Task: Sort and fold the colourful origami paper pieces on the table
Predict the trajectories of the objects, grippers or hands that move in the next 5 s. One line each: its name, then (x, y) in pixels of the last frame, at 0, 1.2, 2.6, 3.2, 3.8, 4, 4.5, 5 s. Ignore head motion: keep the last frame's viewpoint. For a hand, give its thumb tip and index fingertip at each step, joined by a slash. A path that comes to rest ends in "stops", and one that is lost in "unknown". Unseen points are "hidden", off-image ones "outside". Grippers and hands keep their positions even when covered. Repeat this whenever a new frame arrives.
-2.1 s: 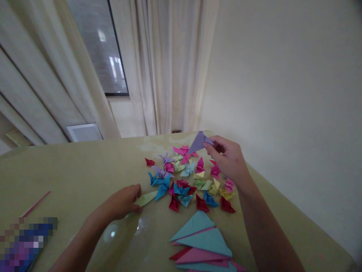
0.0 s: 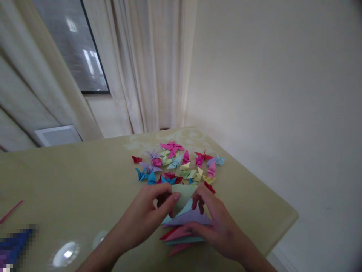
light green folded paper plane: (182, 196) (193, 210) (189, 227) (182, 217) (178, 234) (168, 218) (165, 206) (174, 214)
stack of colourful paper planes: (184, 230) (192, 224) (191, 221) (183, 209) (173, 218) (169, 212) (165, 206) (174, 212)
pink folded paper plane: (179, 249) hidden hidden hidden hidden hidden (172, 217) (193, 216)
left hand: (181, 194)/(173, 212) (183, 234)/(184, 204) (174, 244)/(184, 214) (158, 215)/(177, 194) (153, 229)/(176, 207) (153, 232)/(165, 198) (157, 222)/(160, 196) (174, 229)/(177, 204)
right hand: (183, 224)/(186, 201) (202, 212)/(204, 222) (192, 226)/(195, 203) (178, 228)/(183, 187) (171, 203)/(164, 196) (170, 215)/(165, 194) (175, 207)/(170, 190) (194, 197)/(183, 192)

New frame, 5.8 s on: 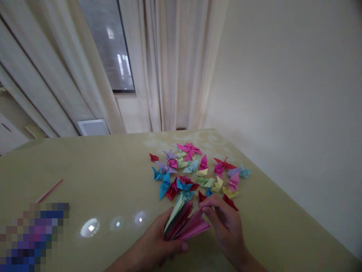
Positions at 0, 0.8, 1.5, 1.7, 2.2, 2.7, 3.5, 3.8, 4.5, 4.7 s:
light green folded paper plane: (174, 213) (168, 211) (160, 198) (158, 198) (172, 220) (189, 247) (182, 247) (188, 249) hidden hidden
stack of colourful paper planes: (181, 219) (176, 213) (172, 202) (171, 201) (168, 209) (190, 248) (182, 247) (192, 246) (205, 241) (207, 235)
pink folded paper plane: (195, 225) (209, 195) (184, 208) (189, 212) (191, 212) (197, 265) hidden hidden (205, 241) (208, 234)
left hand: (188, 246)/(187, 209) (182, 226)/(182, 222) (180, 215)/(181, 221) (178, 211)/(177, 226) (181, 222)/(185, 214) (200, 259)/(199, 249) (195, 250)/(198, 240) unknown
right hand: (202, 209)/(199, 210) (225, 195)/(222, 193) (182, 257)/(174, 249) (197, 258)/(185, 252) (190, 252)/(178, 240) (182, 267)/(198, 219) (181, 257)/(181, 220) (176, 268)/(176, 224) (209, 228)/(212, 230) (209, 246)/(209, 220)

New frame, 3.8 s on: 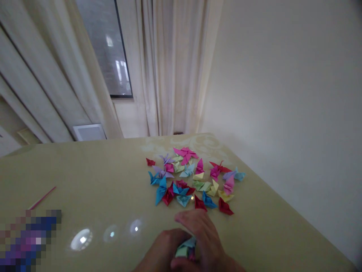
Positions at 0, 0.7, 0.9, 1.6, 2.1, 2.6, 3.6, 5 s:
light green folded paper plane: (182, 252) hidden hidden hidden (202, 252) (202, 252) hidden hidden
stack of colourful paper planes: (187, 249) (201, 244) (203, 237) (195, 234) (198, 228) stops
pink folded paper plane: hidden (201, 244) (203, 237) (198, 226) (202, 219) stops
lilac origami crane: (160, 172) (160, 172) (160, 172) (160, 172) (167, 173) (168, 172) (170, 167) (168, 165)
right hand: (170, 271)/(170, 226) (204, 230)/(208, 233) (204, 249)/(205, 223) (206, 247)/(205, 217) (228, 186)/(224, 186) (215, 176)/(217, 187) (201, 185)/(198, 176) (237, 168)/(231, 163)

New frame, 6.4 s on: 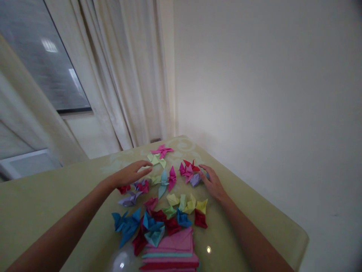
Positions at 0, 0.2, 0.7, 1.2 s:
lilac origami crane: (130, 199) (130, 199) (141, 185) (152, 181)
cluster of pink, red and lilac cranes: (192, 173) (191, 173) (190, 173) (183, 170)
left hand: (150, 168)/(152, 165) (133, 189)/(135, 169) (149, 192)/(149, 170) (159, 191)/(157, 168)
right hand: (199, 172)/(197, 166) (197, 173)/(196, 166) (188, 186)/(193, 163) (180, 177)/(183, 157)

